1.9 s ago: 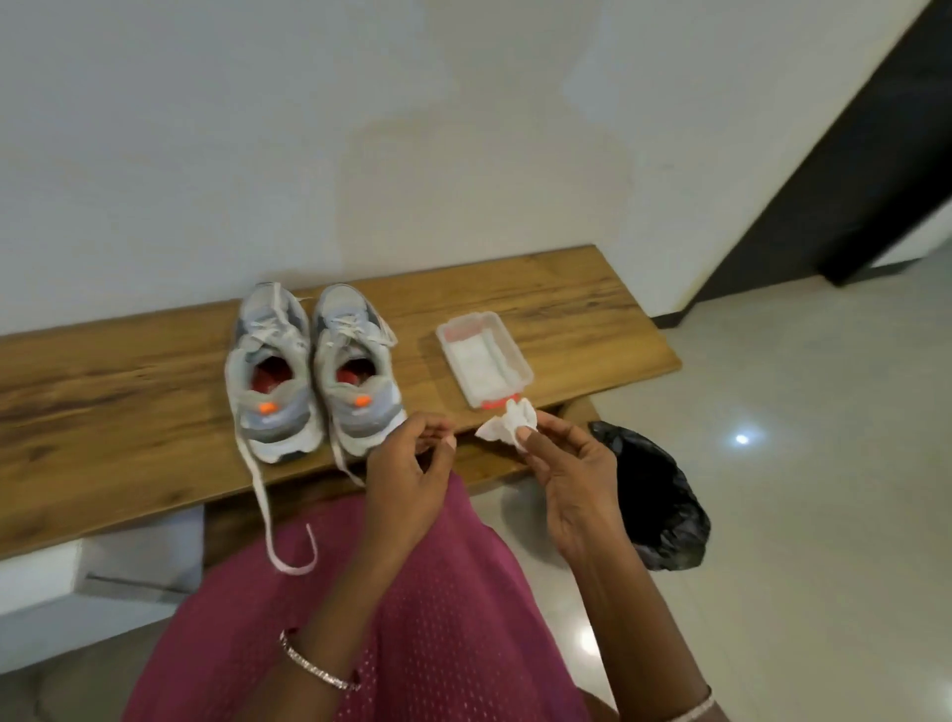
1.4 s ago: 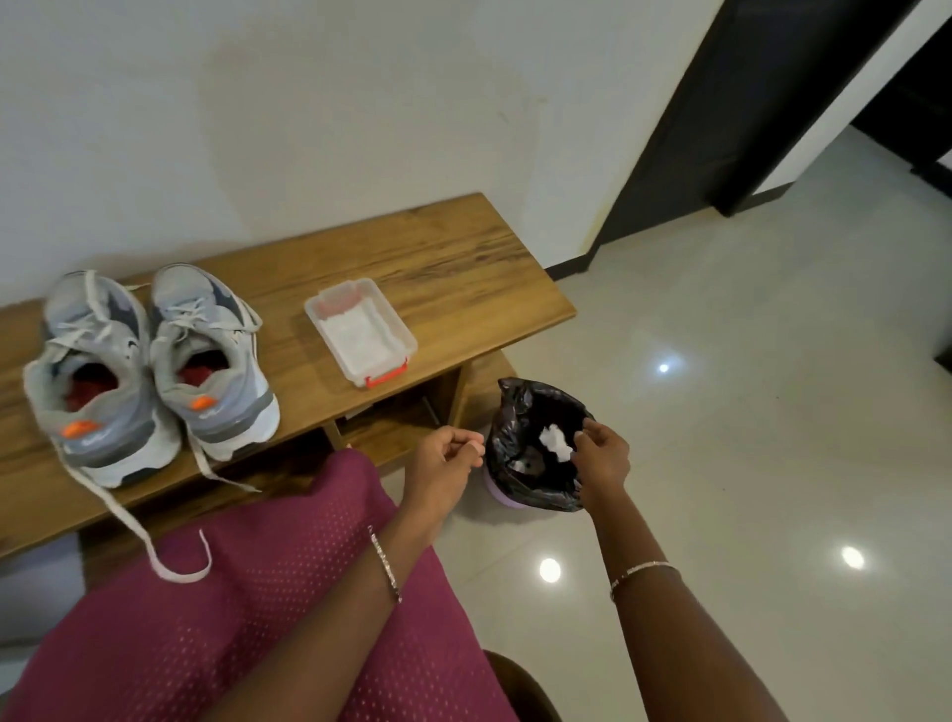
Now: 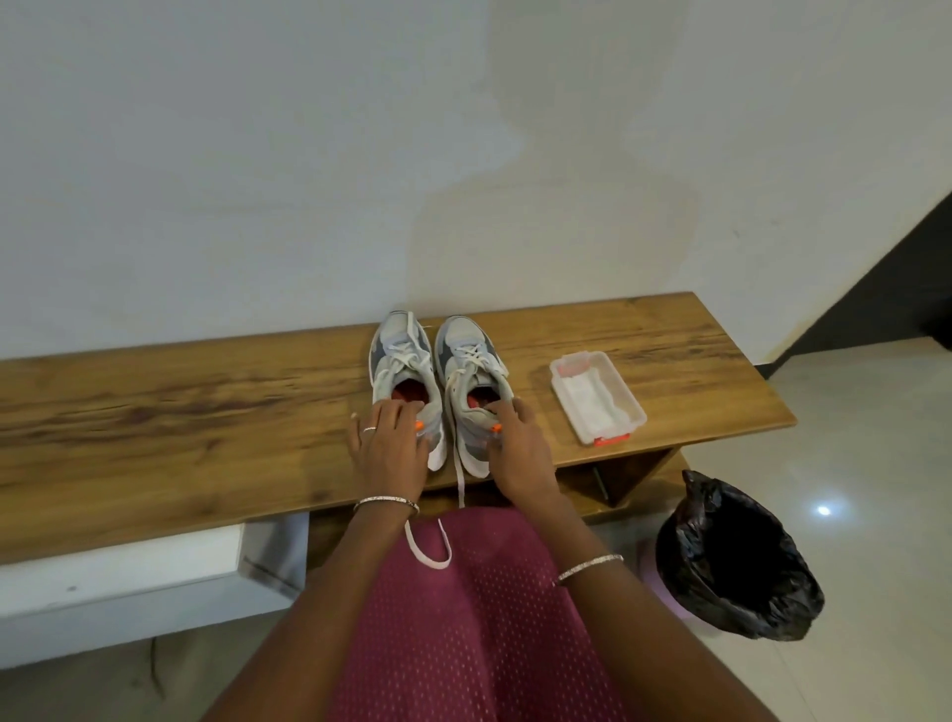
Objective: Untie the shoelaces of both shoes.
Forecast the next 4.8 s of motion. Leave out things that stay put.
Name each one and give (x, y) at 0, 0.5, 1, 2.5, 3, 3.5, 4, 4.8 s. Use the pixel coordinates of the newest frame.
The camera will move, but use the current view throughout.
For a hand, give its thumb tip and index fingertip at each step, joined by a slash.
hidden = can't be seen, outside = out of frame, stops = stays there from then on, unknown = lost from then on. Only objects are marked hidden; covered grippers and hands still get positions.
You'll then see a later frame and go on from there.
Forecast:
grey and white sneaker: (472, 390) (475, 427) (475, 439) stops
grey and white sneaker: (405, 384) (395, 414) (389, 421) stops
left hand: (423, 447)/(418, 416) (372, 478)/(384, 454) (465, 430)/(457, 406) (458, 408)/(464, 406) (464, 408)/(464, 389) (471, 423)/(460, 403) (501, 425)/(457, 402) (499, 428)/(472, 400)
right hand: (491, 444)/(488, 408) (499, 484)/(491, 454) (521, 403)/(516, 399) (494, 416)/(498, 402) (494, 422)/(496, 400) (507, 417)/(498, 413) (518, 397)/(519, 404) (507, 415)/(542, 428)

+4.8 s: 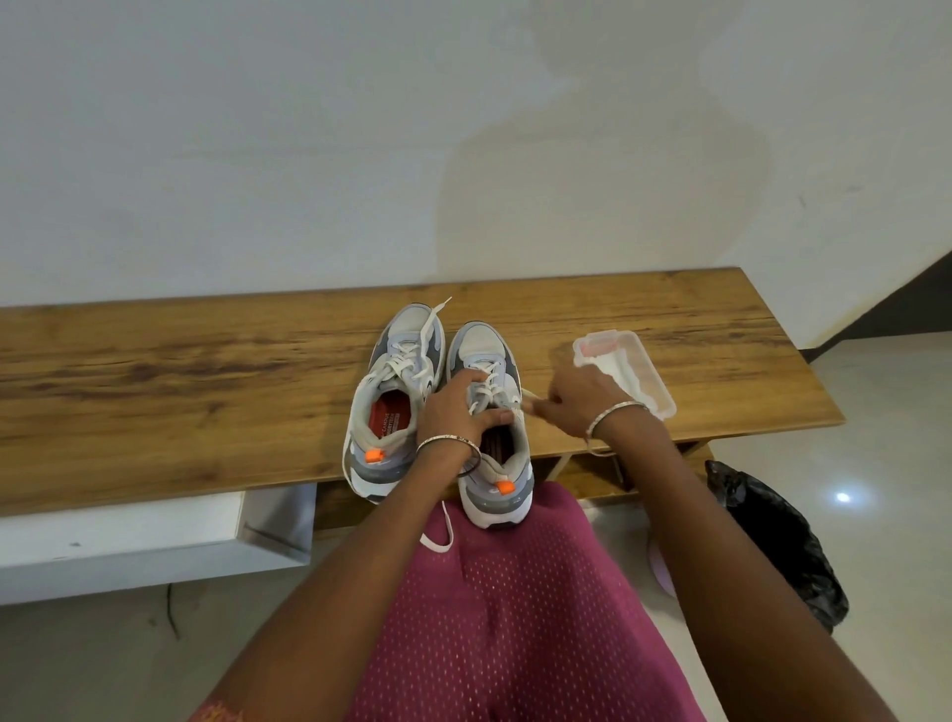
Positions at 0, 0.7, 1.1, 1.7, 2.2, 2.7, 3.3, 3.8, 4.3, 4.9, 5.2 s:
grey and white sneaker: (486, 423) (499, 426) (502, 424) (499, 396) (494, 411) stops
left hand: (513, 412)/(485, 379) (496, 393)/(481, 389) (487, 386)/(473, 398) (476, 371)/(468, 379) (489, 385)/(475, 366) (537, 389)/(489, 366) (527, 395)/(489, 362) (499, 376)/(468, 394) (482, 352)/(476, 368) (497, 295)/(502, 325) (489, 293)/(496, 325)
right hand: (522, 399)/(560, 416) (492, 391)/(499, 408) (535, 403)/(523, 403) (538, 381)/(531, 407) (543, 337)/(525, 362) (545, 330)/(526, 351) (543, 302)/(533, 317) (543, 363)/(541, 385) (456, 423)/(523, 400) (468, 419)/(517, 404) (464, 419)/(516, 403)

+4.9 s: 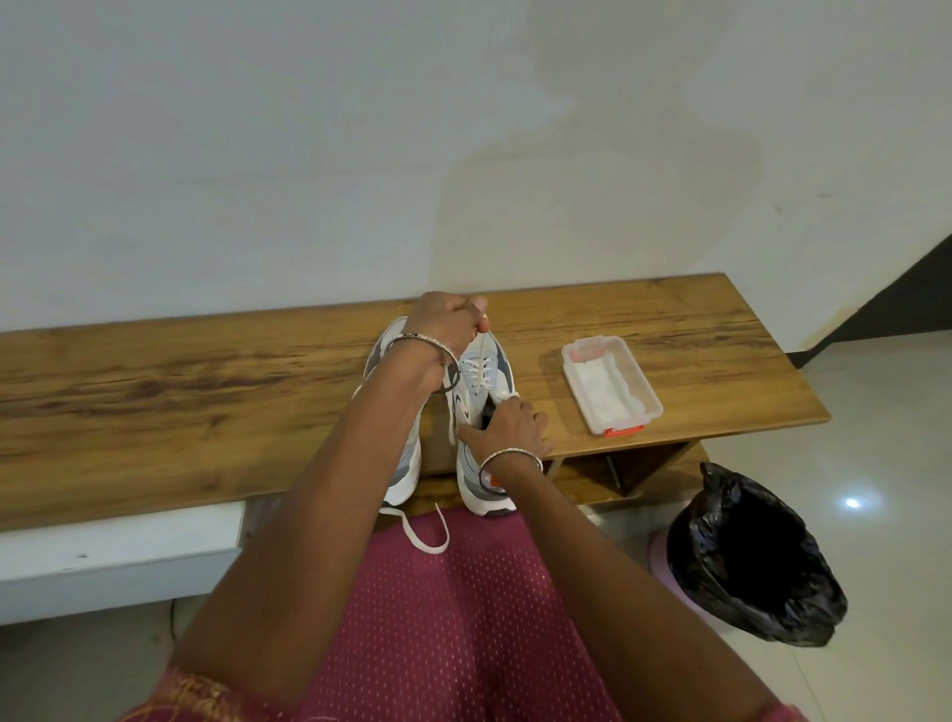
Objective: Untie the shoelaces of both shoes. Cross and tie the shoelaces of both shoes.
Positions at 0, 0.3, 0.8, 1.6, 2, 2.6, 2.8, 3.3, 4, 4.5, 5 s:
grey and white sneaker: (486, 412) (482, 412) (479, 431) (478, 498) (478, 519) (478, 519) (479, 520) (477, 512) (485, 516) (486, 499) (490, 498)
left hand: (481, 303)/(486, 331) (472, 301)/(480, 331) (458, 228)/(469, 275) (439, 165)/(491, 143) (469, 117)/(475, 66) (490, 156)/(465, 114) (497, 161)/(477, 131) (497, 158)/(484, 131) (540, 187)/(527, 197) (543, 261)/(559, 248) (525, 209)/(519, 217)
right hand: (460, 424)/(507, 409) (456, 424)/(506, 408) (529, 373)/(536, 380) (601, 174)/(548, 156) (559, 102)/(555, 107) (534, 157)/(534, 152) (531, 158)/(524, 156) (543, 151)/(531, 156) (560, 187)/(525, 217) (562, 227)/(550, 268) (534, 234)/(533, 274)

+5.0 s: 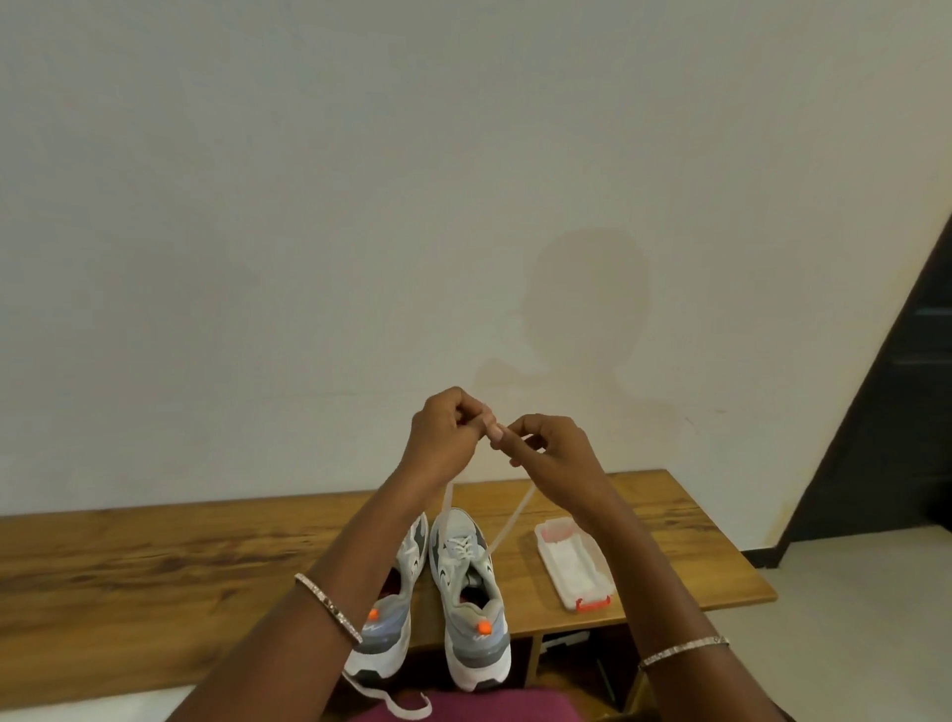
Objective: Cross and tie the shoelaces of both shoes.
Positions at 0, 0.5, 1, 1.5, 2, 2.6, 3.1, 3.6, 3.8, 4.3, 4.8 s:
grey and white sneaker: (470, 595) (468, 591) (469, 581) (469, 587) (466, 574) (467, 581) stops
left hand: (489, 414)/(486, 418) (485, 417)/(487, 421) (435, 401)/(424, 398) (401, 499)/(386, 517) (462, 463)/(452, 475) (424, 548)/(409, 565) (439, 566)/(418, 585) (456, 558)/(451, 561) (449, 560)/(446, 559) (444, 569)/(438, 560) (444, 561)/(441, 580)
right hand: (492, 424)/(494, 446) (487, 425)/(486, 446) (581, 413)/(582, 430) (584, 538)/(600, 540) (541, 471)/(548, 487) (535, 574)/(552, 588) (527, 590)/(537, 599) (476, 566)/(483, 569) (483, 564)/(488, 572) (492, 572)/(490, 566) (487, 560)/(496, 570)

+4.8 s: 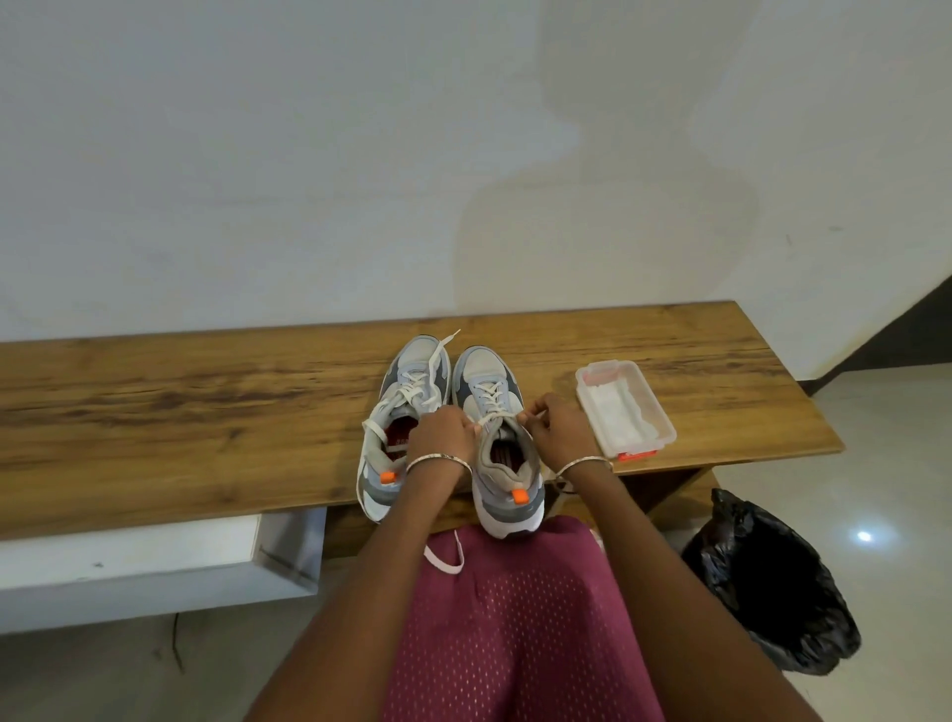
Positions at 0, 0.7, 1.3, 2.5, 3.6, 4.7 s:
left hand: (472, 417)/(468, 435) (485, 400)/(502, 399) (500, 407)/(488, 401) (503, 408)/(504, 402) (502, 387)/(499, 393) (447, 398)/(450, 404)
right hand: (522, 416)/(533, 427) (529, 382)/(509, 393) (520, 390)/(501, 379) (508, 395)/(504, 406) (510, 401)/(504, 416) (532, 431)/(521, 420)

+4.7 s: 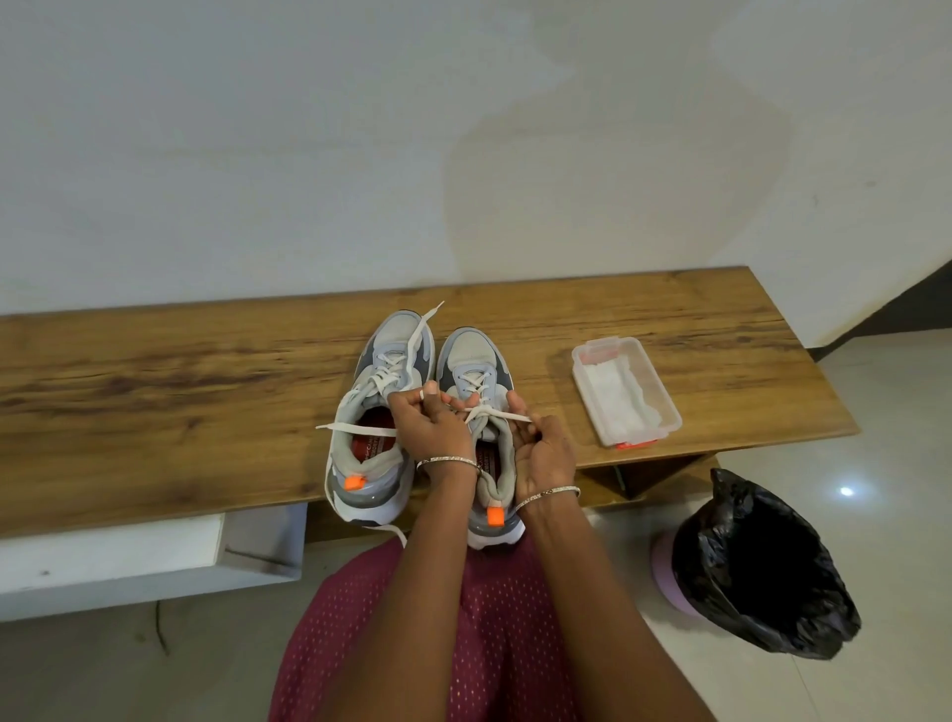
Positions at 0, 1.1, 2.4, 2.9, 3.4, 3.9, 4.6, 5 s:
grey and white sneaker: (483, 436) (511, 413) (524, 396) stops
grey and white sneaker: (379, 418) (379, 418) (406, 437) (440, 446) stops
left hand: (426, 386)/(429, 393) (499, 417)/(494, 409) (383, 436)/(378, 431) (431, 436)/(411, 403) (431, 422)/(426, 402) (420, 404)/(421, 403) (424, 405)/(431, 400) (427, 404)/(435, 402)
right hand: (523, 419)/(511, 407) (544, 418)/(534, 404) (437, 450)/(434, 464) (476, 421)/(469, 394) (472, 430)/(488, 447) (481, 411)/(480, 420) (464, 396)/(470, 390) (466, 408)/(469, 401)

